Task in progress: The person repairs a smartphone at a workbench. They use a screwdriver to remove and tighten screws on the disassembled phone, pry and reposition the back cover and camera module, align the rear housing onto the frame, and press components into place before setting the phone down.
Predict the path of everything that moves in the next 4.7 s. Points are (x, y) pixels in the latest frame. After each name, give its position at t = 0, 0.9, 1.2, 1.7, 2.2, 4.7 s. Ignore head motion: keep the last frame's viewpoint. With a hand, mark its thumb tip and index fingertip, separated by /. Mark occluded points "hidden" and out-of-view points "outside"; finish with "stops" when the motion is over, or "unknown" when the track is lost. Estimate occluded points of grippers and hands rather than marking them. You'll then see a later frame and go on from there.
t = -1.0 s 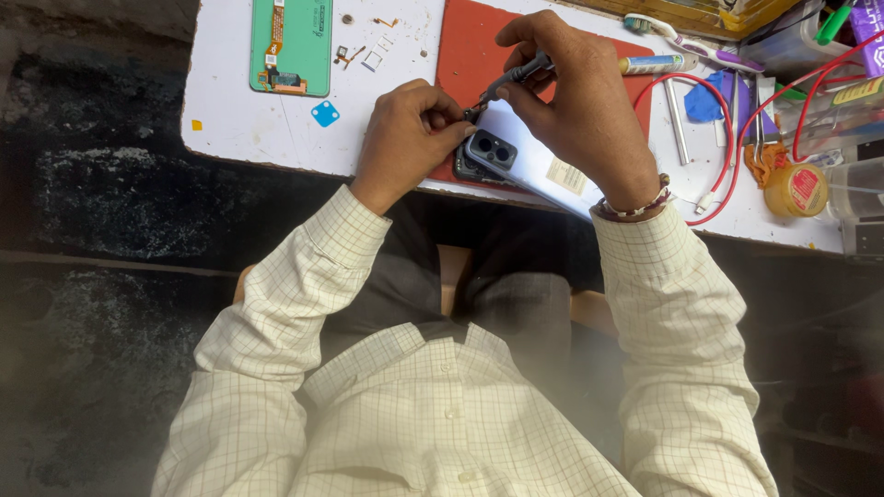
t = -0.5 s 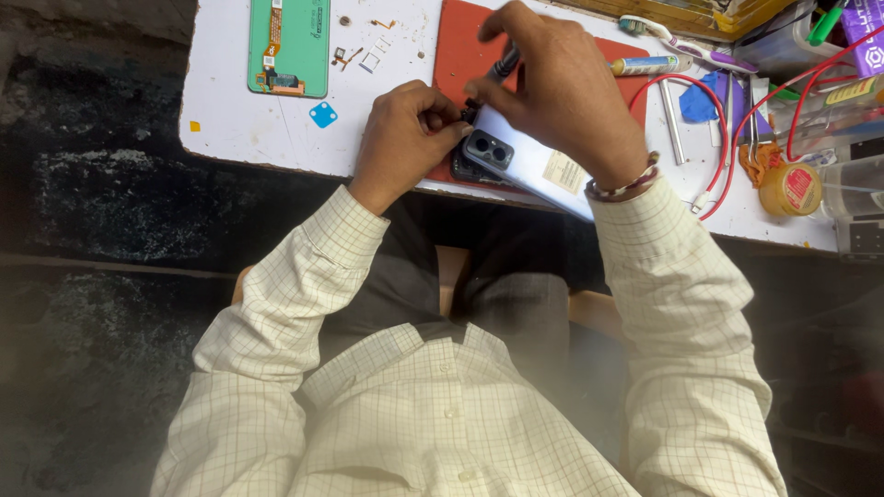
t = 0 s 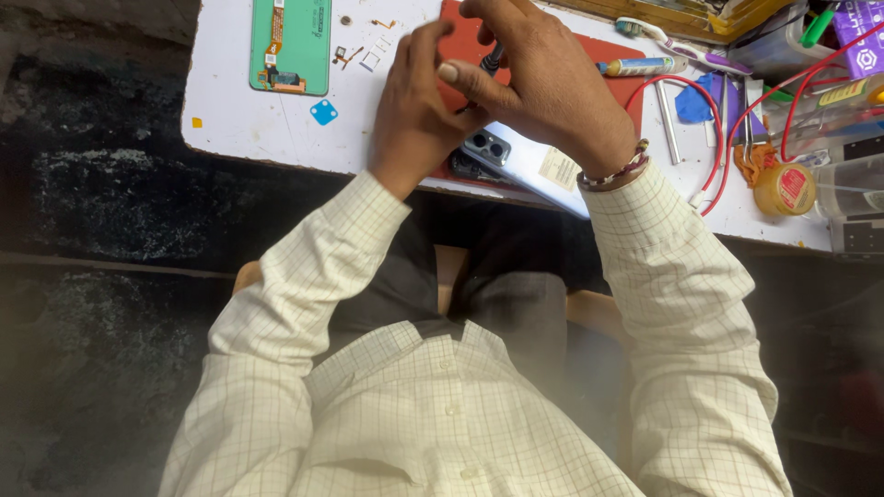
left hand: (499, 103)/(449, 21) (479, 93)/(447, 1) (440, 64)/(420, 24) (446, 91)/(438, 68) (443, 93)/(439, 73) (448, 27)/outside
right hand: (438, 78)/(467, 15) (461, 86)/(471, 23) (484, 75)/(479, 23) (485, 85)/(487, 21) (479, 84)/(482, 24) (470, 79)/(481, 15)

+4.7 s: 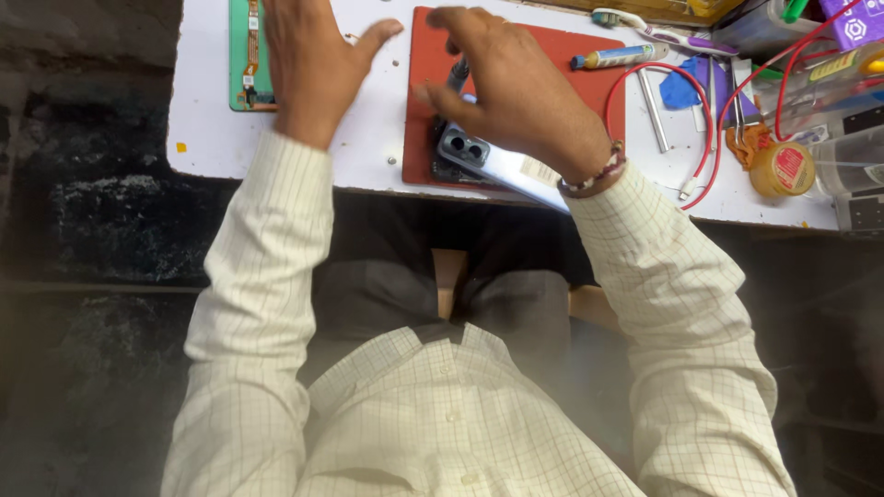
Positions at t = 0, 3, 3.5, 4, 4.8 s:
grey precision screwdriver: (457, 75) (555, 84) (555, 84) (555, 84) hidden
black smartphone with lit blue screen: hidden hidden (763, 308) (748, 396) (822, 488)
left hand: (409, 32)/outside (391, 106)/(415, 84) (580, 249)/(610, 224) (767, 296)/(832, 338) outside

